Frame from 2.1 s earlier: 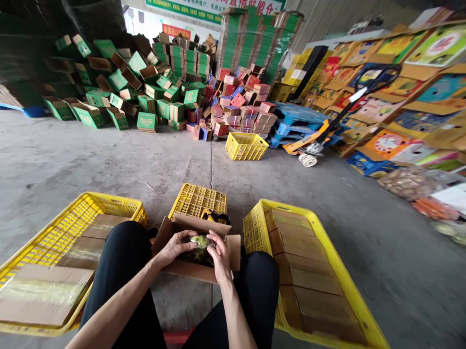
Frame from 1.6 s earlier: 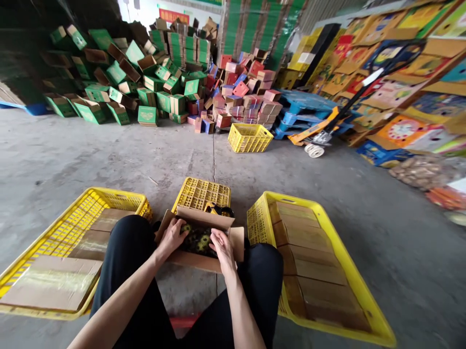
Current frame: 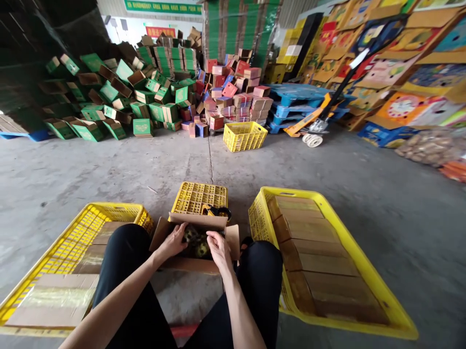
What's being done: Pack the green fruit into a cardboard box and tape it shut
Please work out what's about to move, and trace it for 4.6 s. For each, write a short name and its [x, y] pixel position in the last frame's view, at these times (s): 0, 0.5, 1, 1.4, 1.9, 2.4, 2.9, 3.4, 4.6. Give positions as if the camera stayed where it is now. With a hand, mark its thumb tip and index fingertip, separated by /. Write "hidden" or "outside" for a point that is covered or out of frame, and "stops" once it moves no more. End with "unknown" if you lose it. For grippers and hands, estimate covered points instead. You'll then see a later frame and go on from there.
left hand: [188, 244]/[190, 223] [188, 237]/[196, 230] [183, 226]/[193, 230] [185, 231]/[191, 231] [184, 229]/[190, 230] [184, 230]/[188, 233] [182, 229]/[186, 231] [184, 231]/[185, 228] [179, 226]/[185, 227]

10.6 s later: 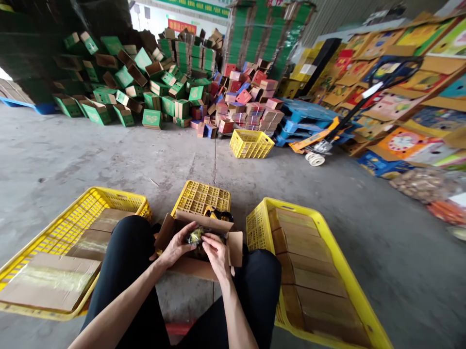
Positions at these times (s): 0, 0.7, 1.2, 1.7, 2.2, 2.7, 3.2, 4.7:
left hand: [197, 246]/[197, 223] [191, 245]/[188, 233] [189, 243]/[190, 239] [194, 238]/[195, 227] [191, 233]/[194, 233] [192, 236]/[194, 224] [194, 236]/[197, 230] [188, 226]/[194, 227]
right hand: [203, 241]/[201, 237] [208, 243]/[205, 241] [203, 248]/[201, 250] [216, 235]/[212, 234] [214, 235]/[211, 229] [214, 235]/[213, 238] [218, 232]/[215, 240] [213, 235]/[211, 234]

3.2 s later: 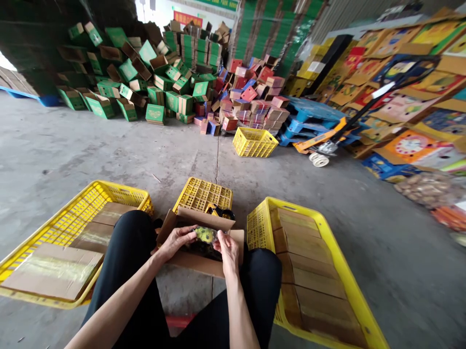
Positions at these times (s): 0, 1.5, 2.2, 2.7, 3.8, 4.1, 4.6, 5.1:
plastic-wrapped green fruit: [205, 235] [204, 230] [204, 234] [204, 235] [207, 234] [205, 235] [195, 229] [187, 233]
left hand: [196, 233]/[199, 227] [190, 223]/[196, 224] unknown
right hand: [220, 230]/[216, 238] [215, 232]/[213, 232] [216, 232]/[213, 236] [216, 232]/[218, 226] [217, 231]/[217, 240] [216, 232]/[217, 241] [219, 230]/[215, 234] [205, 236]/[203, 234]

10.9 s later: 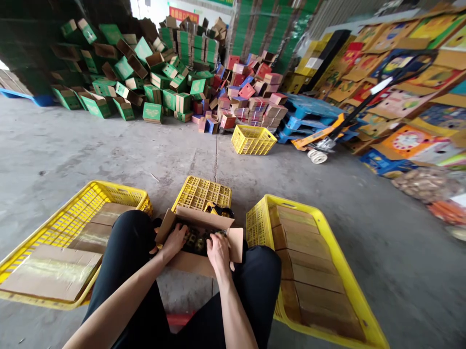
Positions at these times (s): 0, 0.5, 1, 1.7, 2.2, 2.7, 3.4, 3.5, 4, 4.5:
plastic-wrapped green fruit: [216, 238] [213, 239] [224, 233] [225, 234] [224, 233] [224, 233] [215, 235] hidden hidden hidden
left hand: [185, 241]/[189, 234] [192, 250]/[199, 238] [199, 251]/[201, 235] [210, 261]/[214, 241] [203, 240]/[206, 233] [206, 249]/[214, 244] [198, 247]/[207, 232] [198, 247]/[206, 232] [199, 247]/[208, 238] [180, 246]/[185, 232]
right hand: [208, 241]/[206, 235] [209, 245]/[210, 229] [226, 241]/[224, 225] [225, 241]/[225, 225] [224, 240]/[224, 224] [225, 239]/[225, 224] [211, 233]/[206, 227] [211, 234]/[207, 230] [203, 246]/[206, 244] [198, 249]/[193, 247]

